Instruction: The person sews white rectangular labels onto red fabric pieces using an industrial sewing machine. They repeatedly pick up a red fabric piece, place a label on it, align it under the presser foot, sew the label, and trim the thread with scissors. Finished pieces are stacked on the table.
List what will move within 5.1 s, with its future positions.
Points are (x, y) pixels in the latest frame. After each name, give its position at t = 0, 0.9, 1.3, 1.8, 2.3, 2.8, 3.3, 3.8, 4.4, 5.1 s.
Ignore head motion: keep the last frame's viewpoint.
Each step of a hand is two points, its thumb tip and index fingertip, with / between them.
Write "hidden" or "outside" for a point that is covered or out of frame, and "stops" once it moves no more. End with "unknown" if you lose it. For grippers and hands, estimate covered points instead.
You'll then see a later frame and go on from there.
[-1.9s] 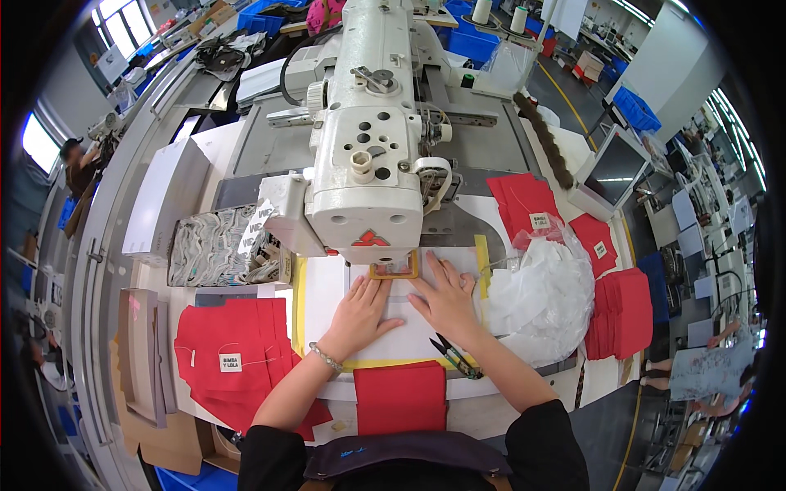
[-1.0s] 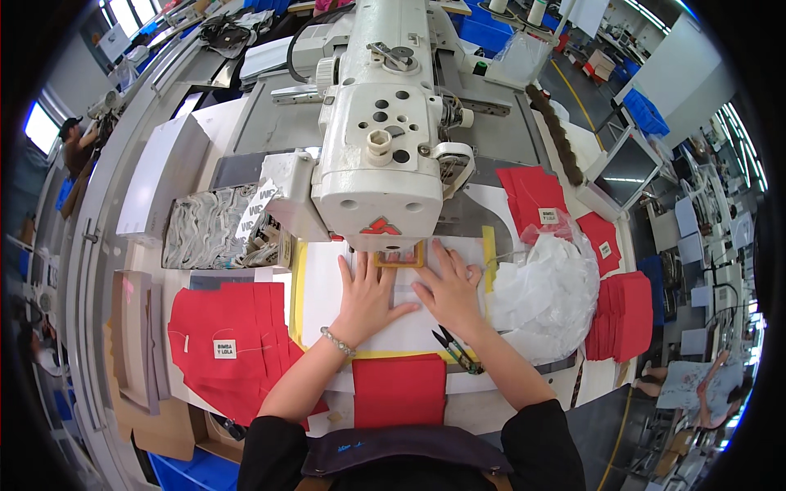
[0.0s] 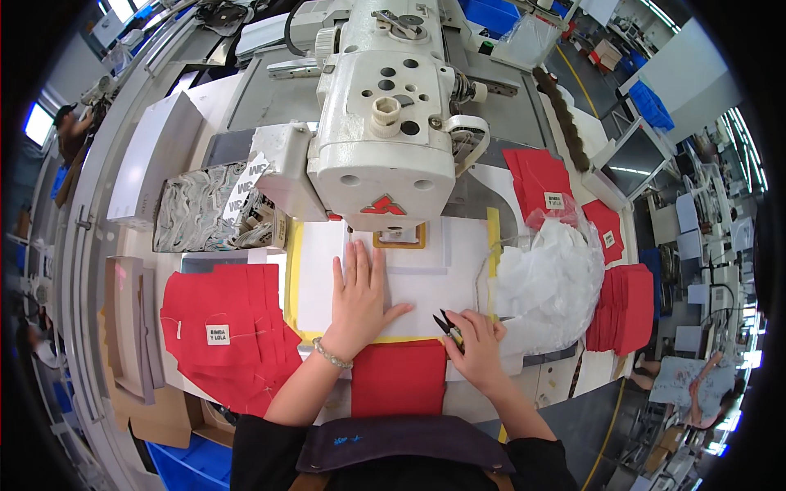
black and green thread snips: (453, 333) (485, 344) stops
red fabric piece: (398, 379) (400, 381) (408, 373) (467, 295) (460, 276) (454, 275) (436, 266) (400, 242) stops
left hand: (409, 303)/(381, 251) (405, 366)/(412, 358) (418, 361)/(427, 352) (425, 323)/(438, 310) (408, 299)/(420, 289) (399, 298)/(414, 286) (387, 290)/(401, 277) (367, 266)/(373, 249) (367, 282)/(352, 254) (362, 275)/(353, 257)
right hand: (449, 338)/(451, 314) (463, 376)/(454, 368) (433, 391)/(431, 377) (478, 322)/(498, 279) (474, 297)/(495, 251) (468, 297)/(490, 252) (456, 281)/(475, 231) (443, 279)/(438, 250) (435, 278)/(430, 259) (434, 277)/(430, 255)

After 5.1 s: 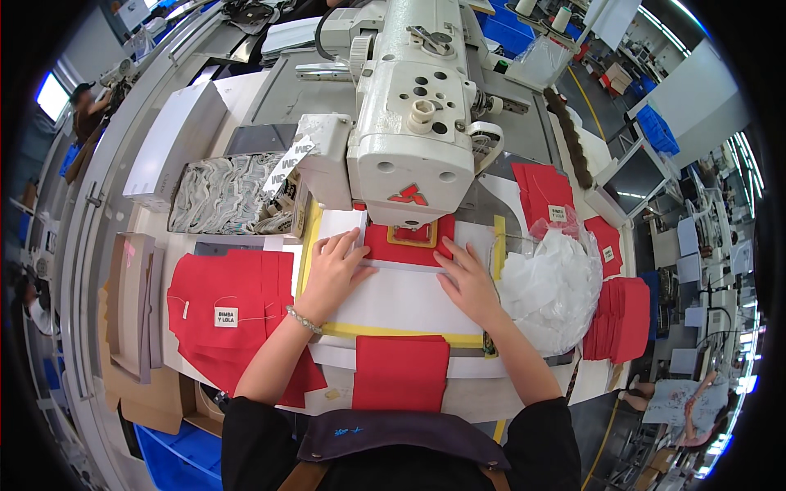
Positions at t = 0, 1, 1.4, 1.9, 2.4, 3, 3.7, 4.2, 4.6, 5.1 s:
white BIMBA Y LOLA label: hidden hidden hidden hidden hidden hidden hidden (271, 214) (372, 268) (409, 241)
left hand: (372, 270)/(365, 253) (368, 268)/(365, 257) (367, 267)/(366, 256) (365, 269)/(364, 254) (273, 227)/(272, 226) (281, 223)/(283, 218) (277, 227)/(272, 221) (276, 216)/(272, 213) (357, 256)/(361, 251) (387, 260)/(393, 239)
right hand: (441, 277)/(438, 256) (452, 272)/(446, 259) (453, 261)/(450, 245) (454, 261)/(450, 243) (455, 270)/(450, 252) (455, 275)/(450, 259) (452, 279)/(447, 264) (450, 281)/(446, 265) (403, 275)/(397, 257) (418, 241)/(414, 231)

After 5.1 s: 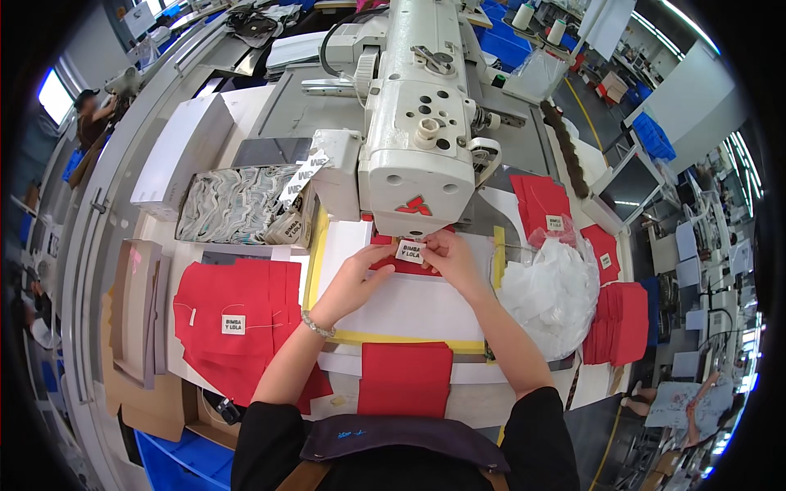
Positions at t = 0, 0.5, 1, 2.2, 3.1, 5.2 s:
red fabric piece: (413, 248) (413, 248) (413, 248) (401, 255) (406, 255) (387, 250)
left hand: (391, 270)/(397, 250) (411, 292)/(409, 256) (421, 292)/(413, 253) (403, 279)/(386, 236) (403, 281)/(389, 235) (374, 272)/(364, 235)
right hand: (420, 252)/(417, 243) (421, 239)/(423, 238) (421, 242)/(428, 241) (418, 267)/(408, 251) (426, 268)/(415, 253) (416, 273)/(408, 261)

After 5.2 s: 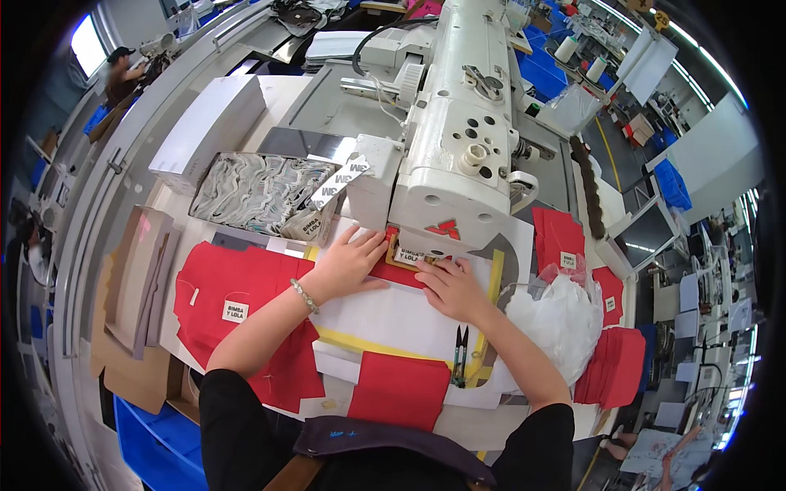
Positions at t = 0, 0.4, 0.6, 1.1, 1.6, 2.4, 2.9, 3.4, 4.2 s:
red fabric piece: (403, 261) (409, 264) (409, 267) (408, 270) (413, 274) (412, 271) (409, 271) (407, 273) (407, 258)
left hand: (386, 282)/(382, 243) (395, 271)/(398, 260) (394, 269)/(394, 260) (395, 271)/(400, 262) (400, 274)/(413, 264) (398, 274)/(401, 266) (397, 274)/(405, 264) (395, 271)/(407, 265) (386, 256)/(388, 252)
right hand: (427, 289)/(421, 276) (427, 291)/(423, 279) (428, 292)/(424, 279) (428, 293)/(425, 281) (430, 290)/(430, 277) (430, 288)/(429, 277) (429, 288)/(428, 278) (423, 291)/(423, 279) (431, 271)/(433, 266)

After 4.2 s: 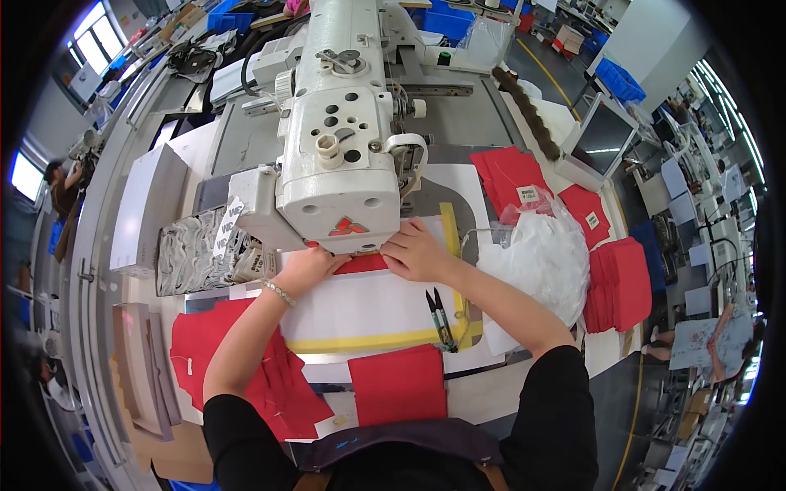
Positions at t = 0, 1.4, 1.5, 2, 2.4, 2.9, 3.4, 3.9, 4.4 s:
black and green thread snips: (440, 319) (440, 319) (440, 319) (440, 319) (440, 319) (458, 327) (466, 331) (435, 309) (374, 304)
red fabric piece: (361, 255) (387, 252) (387, 253) (386, 248) (382, 271) (383, 287) (383, 288) (351, 310) (326, 337)
white BIMBA Y LOLA label: hidden (381, 250) (381, 250) (381, 249) (378, 284) (379, 305) (378, 305) (359, 322) (333, 352)
left hand: (342, 261)/(344, 256) (342, 283)/(352, 275) (341, 283)/(351, 275) (361, 282)/(354, 279) (347, 319)/(347, 317) (347, 345)/(355, 329) (341, 343)/(353, 326) (352, 372)/(359, 361) (332, 408)/(338, 394)
right hand: (387, 259)/(387, 254) (429, 267)/(424, 265) (432, 267)/(428, 264) (427, 261)/(426, 258) (431, 297)/(424, 296) (453, 328)/(470, 313) (466, 331)/(475, 325) (426, 314)/(435, 303) (388, 305)/(370, 293)

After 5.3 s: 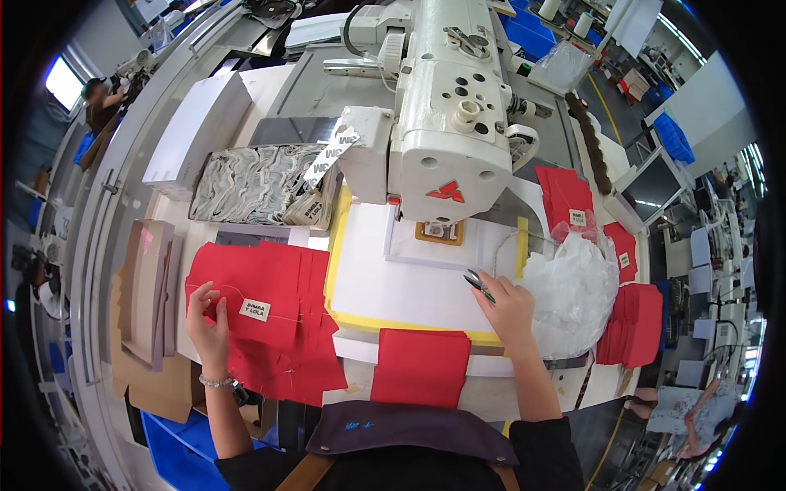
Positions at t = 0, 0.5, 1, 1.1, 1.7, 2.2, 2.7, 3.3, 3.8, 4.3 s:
black and green thread snips: (481, 288) (493, 304) (490, 307) (490, 307) (490, 307) hidden hidden hidden hidden hidden
thin white backing square: hidden hidden hidden hidden (560, 298) (443, 298) (437, 257) (435, 252) (438, 237) (438, 237)
left hand: (222, 302)/(212, 285) (260, 288)/(254, 267) (396, 318)/(408, 305) (411, 330)/(420, 318) (424, 330)/(435, 319) (432, 298)/(440, 281) (427, 293)/(437, 260) (422, 287)/(425, 259) (446, 278)/(444, 239) (453, 278)/(445, 238)
right hand: (474, 292)/(482, 274) (484, 307)/(495, 290) (536, 332)/(542, 323) (539, 335)/(546, 326) (545, 302)/(555, 295) (455, 305)/(459, 297) (455, 266)/(451, 258) (445, 274)/(446, 248) stops

